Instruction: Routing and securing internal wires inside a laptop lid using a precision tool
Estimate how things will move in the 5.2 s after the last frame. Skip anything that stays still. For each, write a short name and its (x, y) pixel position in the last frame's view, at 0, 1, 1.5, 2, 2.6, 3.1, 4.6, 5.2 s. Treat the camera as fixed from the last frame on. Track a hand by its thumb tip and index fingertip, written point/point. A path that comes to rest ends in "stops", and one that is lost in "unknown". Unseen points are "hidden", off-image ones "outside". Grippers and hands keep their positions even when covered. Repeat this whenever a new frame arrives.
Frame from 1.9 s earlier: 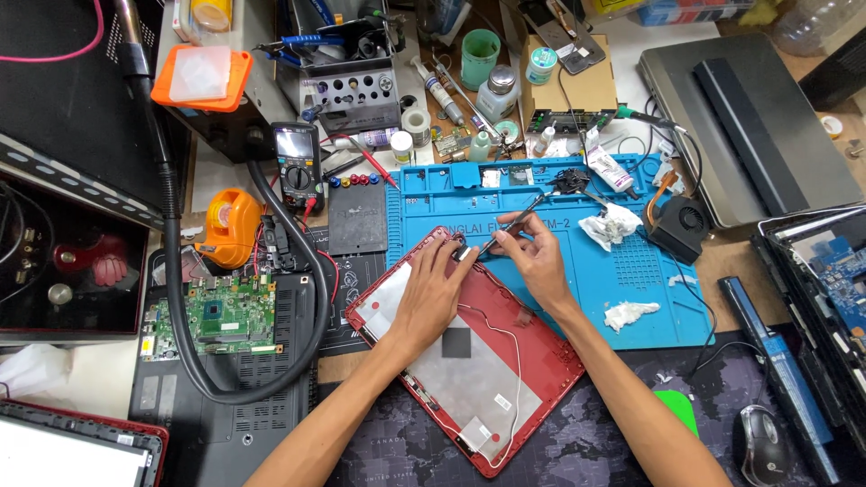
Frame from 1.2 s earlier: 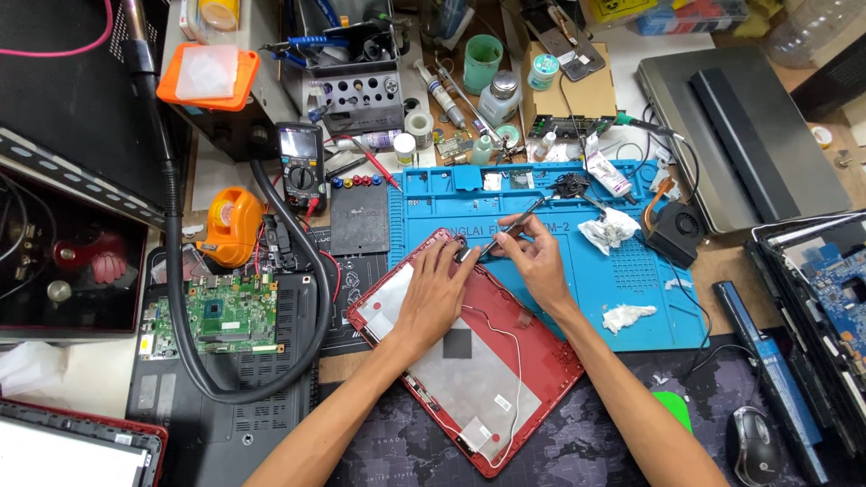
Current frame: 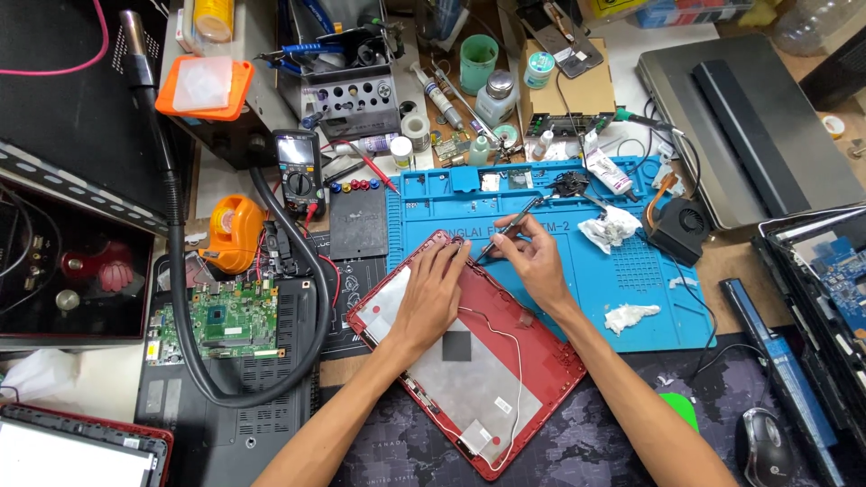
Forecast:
left hand: (449, 280)/(470, 245) (443, 263)/(468, 245) (457, 254)/(469, 241) (442, 252)/(465, 240) (451, 259)/(468, 243) (452, 259)/(467, 243) (447, 245)/(457, 237) (448, 245)/(457, 238)

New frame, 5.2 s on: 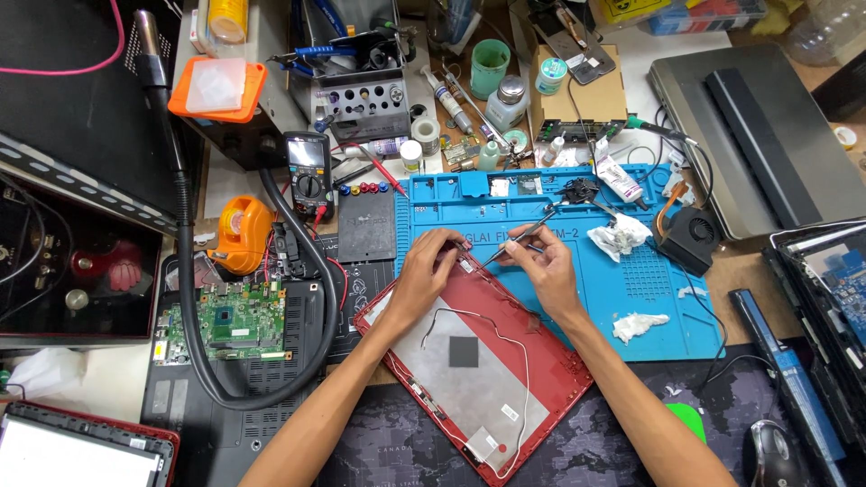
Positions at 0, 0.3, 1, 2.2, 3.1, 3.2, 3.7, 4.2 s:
metal tweezers: (521, 237) (520, 238) (520, 237) (519, 232) (494, 223) (493, 223) (496, 223) (488, 229)
thin black cable with connector: (474, 262) (474, 262) (473, 263) (472, 262) (462, 256) stops
left hand: (457, 250)/(466, 244) (457, 252)/(466, 244) (457, 252)/(466, 244) (457, 251)/(467, 245) (454, 249)/(463, 241) (455, 250)/(464, 241) (434, 255)/(452, 248) (440, 270)/(449, 261)
right hand: (509, 245)/(508, 232) (509, 245)/(509, 233) (508, 247)/(507, 233) (513, 235)/(512, 224) (487, 227)/(486, 214) (484, 228)/(484, 215) stops

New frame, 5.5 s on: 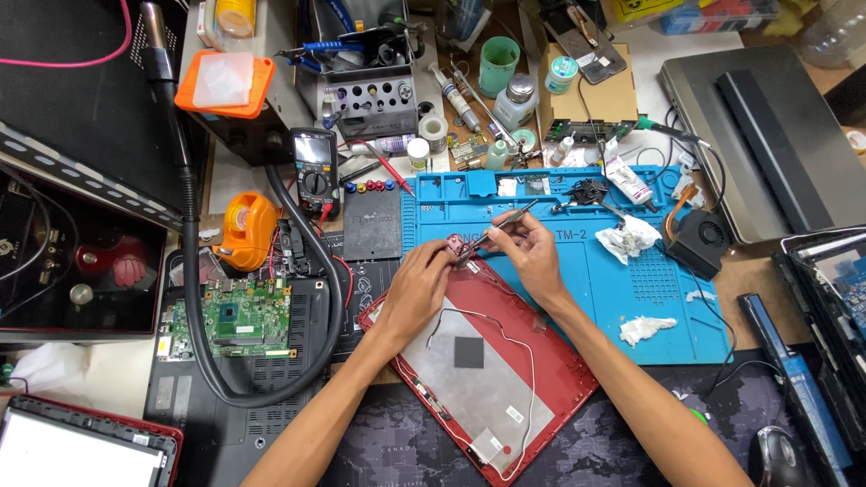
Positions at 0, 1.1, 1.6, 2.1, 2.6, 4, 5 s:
left hand: (448, 270)/(455, 264) (447, 268)/(451, 266) (446, 268)/(451, 260) (447, 267)/(454, 255) (446, 267)/(454, 255) (431, 260)/(440, 245) (435, 260)/(437, 246)
right hand: (491, 232)/(492, 220) (487, 234)/(488, 222) (487, 235)/(488, 223) (486, 234)/(488, 223) (486, 234)/(488, 223) (496, 229)/(497, 220) (507, 223)/(509, 216)

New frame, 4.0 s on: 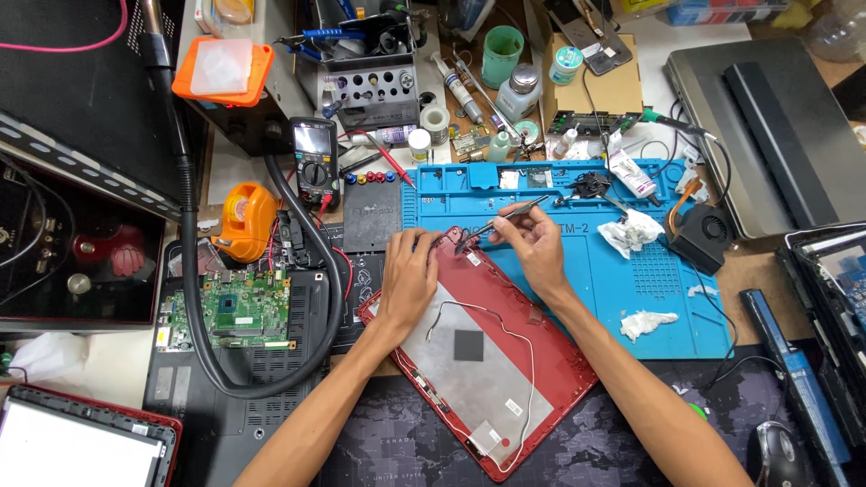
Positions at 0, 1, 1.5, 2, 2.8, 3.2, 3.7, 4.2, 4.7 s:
metal tweezers: (503, 218) (512, 215) (524, 211) (527, 209) (543, 304) (558, 314) (564, 244) (545, 211) (545, 214)
thin black cable with connector: (461, 243) (467, 241) (478, 231) (487, 234) (566, 271) (566, 271) (562, 267) (540, 259) (534, 256)
left hand: (431, 252)/(440, 237) (435, 252)/(438, 238) (438, 253)/(436, 242) (438, 253)/(437, 241) (436, 253)/(435, 245) (465, 256)/(467, 252) stops
right hand: (497, 221)/(498, 212) (509, 215)/(511, 208) (520, 210)/(523, 204) (533, 203)/(520, 202) (532, 290)/(542, 318) (550, 313)/(552, 333) (566, 244)/(562, 231) (536, 219)/(538, 204) (535, 223)/(534, 205)

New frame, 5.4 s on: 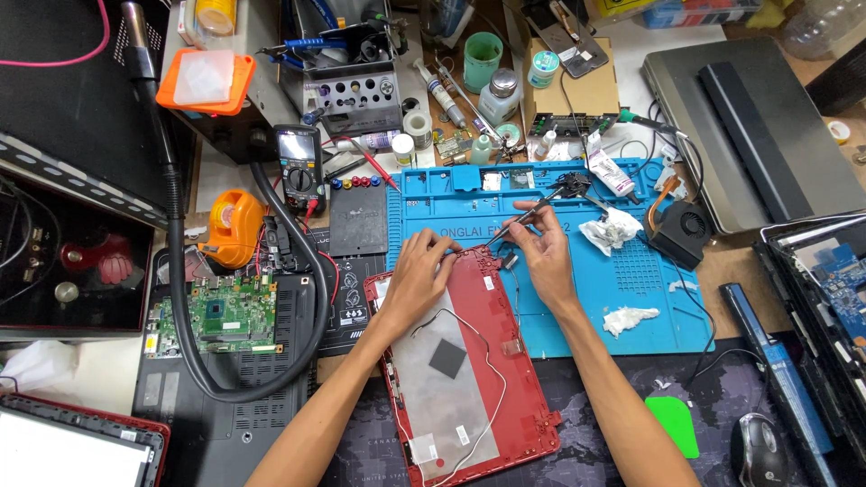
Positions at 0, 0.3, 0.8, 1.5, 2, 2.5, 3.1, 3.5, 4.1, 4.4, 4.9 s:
right hand: (515, 224)/(515, 205) (511, 225)/(513, 206) (507, 228)/(507, 213) (506, 229)/(506, 214) (509, 228)/(511, 215) (502, 231)/(505, 215) stops

